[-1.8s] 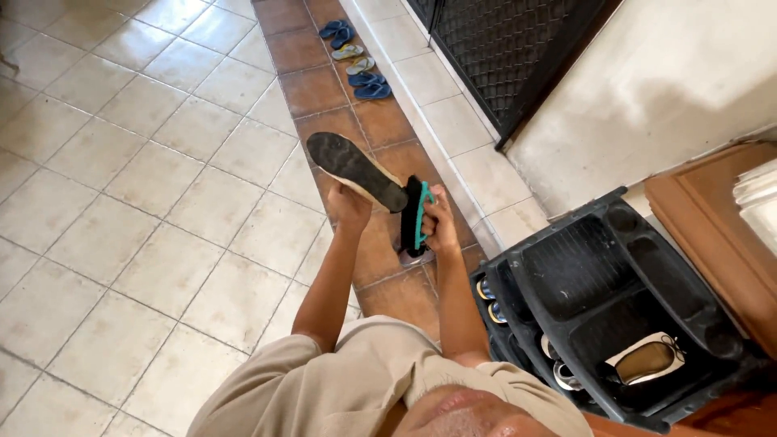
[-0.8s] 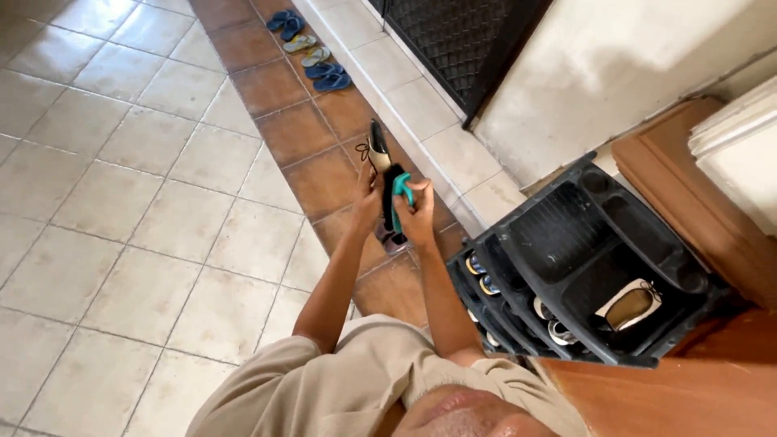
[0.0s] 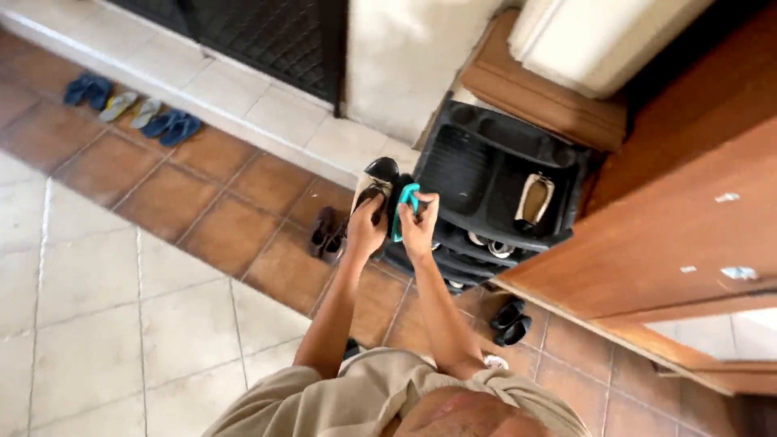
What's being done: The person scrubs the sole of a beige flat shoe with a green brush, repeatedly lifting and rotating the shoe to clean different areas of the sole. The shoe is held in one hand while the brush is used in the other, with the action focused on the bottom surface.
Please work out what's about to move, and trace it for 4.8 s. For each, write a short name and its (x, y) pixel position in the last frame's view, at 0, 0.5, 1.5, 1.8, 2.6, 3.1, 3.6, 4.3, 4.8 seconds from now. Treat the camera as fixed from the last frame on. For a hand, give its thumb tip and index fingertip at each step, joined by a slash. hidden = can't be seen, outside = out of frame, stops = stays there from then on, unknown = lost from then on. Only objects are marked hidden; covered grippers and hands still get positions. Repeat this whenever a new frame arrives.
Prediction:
beige flat shoe with black toe: (373, 192) (488, 202) (616, 271) (655, 297) (647, 361) (641, 411) outside outside outside
green scrub brush: (404, 208) (495, 248) (647, 357) (658, 385) (610, 406) outside outside outside outside
left hand: (387, 211)/(385, 193) (482, 220)/(496, 209) (605, 281)/(597, 253) (637, 299)/(640, 270) (638, 342)/(664, 332) (635, 398)/(668, 403) outside outside outside
right hand: (403, 204)/(416, 195) (494, 241)/(509, 237) (662, 358)/(677, 367) (676, 389)/(690, 401) (626, 416)/(649, 429) outside outside outside outside

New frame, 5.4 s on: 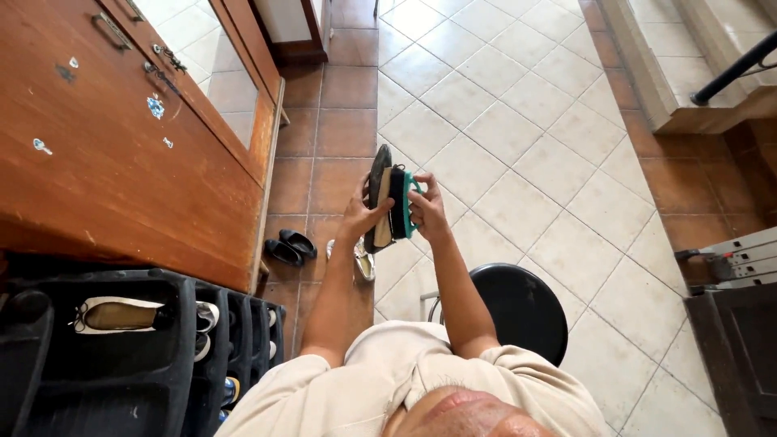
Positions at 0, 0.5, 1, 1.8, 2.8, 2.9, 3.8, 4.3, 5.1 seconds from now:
beige flat shoe with black toe: (379, 197) (379, 199) (380, 196) (372, 186) (379, 185) (377, 182) (328, 182) (316, 184) (320, 187)
green scrub brush: (404, 203) (404, 191) (406, 196) (399, 204) (406, 193) (402, 199) (389, 208) (378, 211) (381, 216)
left hand: (395, 201)/(370, 170) (392, 200)/(372, 171) (390, 211)/(371, 171) (386, 208)/(363, 169) (392, 206)/(371, 165) (390, 204)/(366, 165) (326, 175)/(293, 180) (308, 181)/(295, 190) (338, 183)/(329, 183)
right hand: (408, 191)/(417, 178) (412, 182)/(423, 173) (415, 186)/(423, 175) (405, 192)/(414, 178) (416, 184)/(427, 176) (409, 188)/(419, 178) (391, 203)/(397, 192) (380, 210)/(390, 197) (383, 210)/(394, 196)

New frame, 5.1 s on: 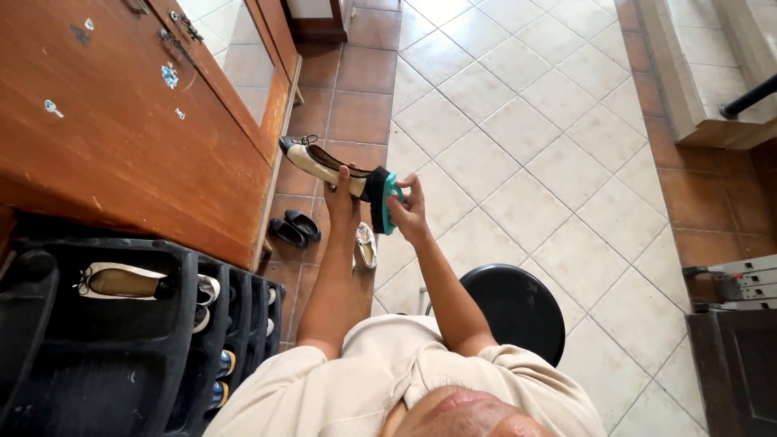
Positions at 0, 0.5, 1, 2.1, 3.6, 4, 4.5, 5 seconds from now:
beige flat shoe with black toe: (325, 168) (324, 164) (325, 167) (271, 188) (128, 283) (122, 265) (107, 276) (113, 294)
green scrub brush: (384, 202) (385, 199) (387, 207) (336, 227) (192, 281) (189, 253) (197, 246) (189, 249)
left hand: (344, 165)/(334, 163) (335, 168)/(331, 163) (327, 175)/(316, 177) (302, 206)/(273, 196) (159, 287)/(126, 289) (163, 266)/(129, 268) (135, 262)/(103, 293) (143, 283)/(123, 318)
right hand: (387, 196)/(399, 183) (391, 188)/(402, 179) (391, 193)/(398, 180) (335, 212)/(340, 197) (179, 270)/(173, 255) (177, 240)/(171, 227) (180, 240)/(169, 224) (173, 241)/(165, 226)

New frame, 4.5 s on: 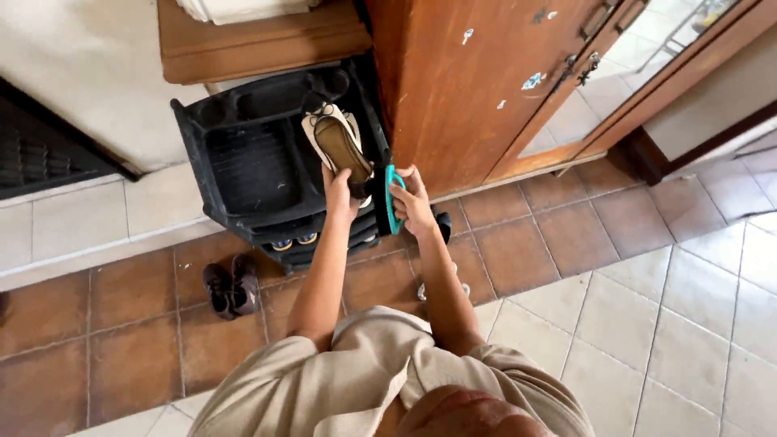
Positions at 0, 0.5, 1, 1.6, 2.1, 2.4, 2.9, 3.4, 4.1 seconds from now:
beige flat shoe with black toe: (338, 146) (325, 156) (321, 159) (297, 158) (320, 165) (307, 177) (309, 180) (276, 165) (258, 168)
green scrub brush: (388, 199) (383, 195) (382, 199) (361, 198) (351, 187) (343, 189) (343, 182) (327, 211) (318, 214)
left hand: (356, 161)/(323, 148) (342, 174)/(310, 171) (341, 182)/(307, 174) (322, 173)/(282, 165) (318, 184)/(314, 167) (308, 196)/(307, 179) (307, 197)/(309, 183) (286, 179)/(276, 167) (277, 185)/(250, 176)
right hand: (388, 184)/(398, 170) (385, 179)/(395, 168) (386, 183)/(397, 175) (358, 188)/(366, 176) (351, 173)/(361, 165) (341, 177)/(349, 165) (347, 168)/(358, 161) (322, 197)/(325, 180) (316, 204)/(320, 186)

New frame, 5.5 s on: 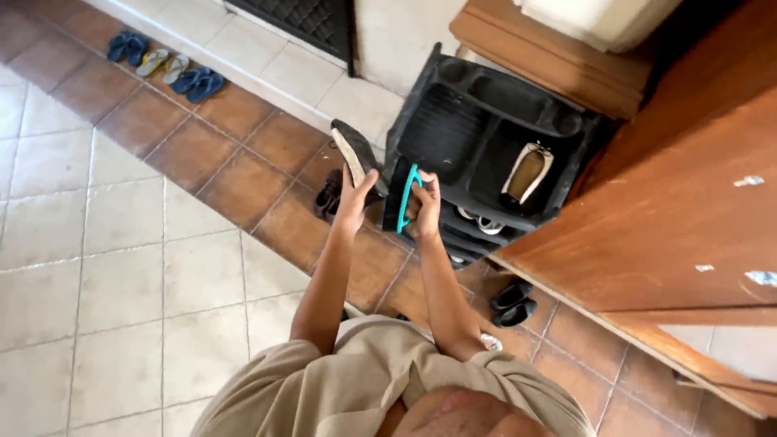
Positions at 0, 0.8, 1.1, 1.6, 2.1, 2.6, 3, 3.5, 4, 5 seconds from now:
beige flat shoe with black toe: (358, 158) (275, 145) (249, 152) (201, 177) (172, 183) (206, 159) (217, 144) (214, 161) (210, 164) (207, 169)
green scrub brush: (402, 197) (323, 173) (290, 185) (233, 176) (208, 167) (223, 161) (233, 140) (230, 143) (240, 136) (244, 142)
left hand: (379, 167)/(347, 160) (291, 169)/(265, 154) (260, 181)/(235, 158) (216, 215)/(203, 181) (194, 219)/(186, 199) (232, 194)/(210, 163) (231, 175)/(211, 151) (231, 193)/(224, 173) stops
right hand: (413, 183)/(420, 176) (331, 158)/(338, 151) (289, 170)/(294, 159) (235, 162)/(239, 150) (211, 153)/(214, 142) (217, 146)/(220, 134) (231, 126)/(237, 114) (228, 131)/(231, 117) (237, 126)/(244, 114) (238, 133)/(239, 118)

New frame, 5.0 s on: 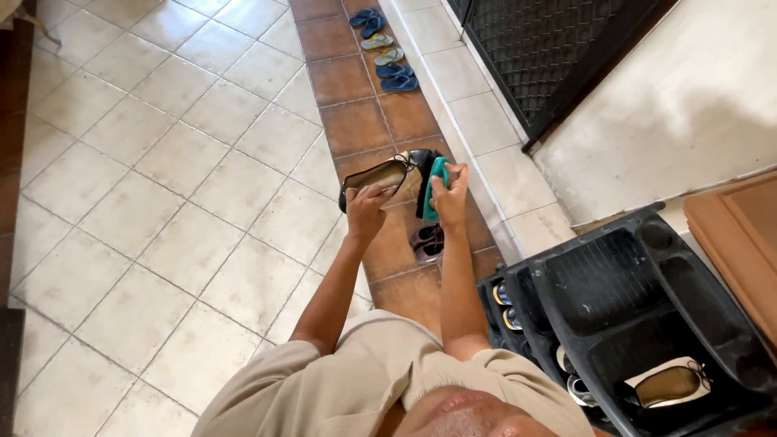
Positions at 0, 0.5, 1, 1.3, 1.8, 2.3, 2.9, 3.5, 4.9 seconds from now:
beige flat shoe with black toe: (382, 180) (379, 176) (387, 164) (373, 156) (352, 166) (366, 167) (392, 159) (418, 157) (493, 156)
green scrub brush: (433, 187) (424, 182) (407, 191) (409, 189) (409, 191) (417, 196) (442, 208) (467, 217) (488, 214)
left hand: (380, 208)/(396, 188) (375, 203)/(394, 181) (395, 189)/(387, 180) (388, 178)/(379, 175) (373, 170)/(343, 160) (375, 164)/(346, 158) (401, 176)/(386, 157) (424, 196)/(416, 164) (480, 143)/(509, 157)
right hand: (435, 177)/(446, 166) (429, 173)/(441, 165) (405, 184)/(412, 173) (409, 188)/(412, 177) (410, 189)/(417, 176) (416, 200)/(422, 192) (457, 195)/(466, 192) (486, 210)/(492, 205) (514, 215)/(522, 211)

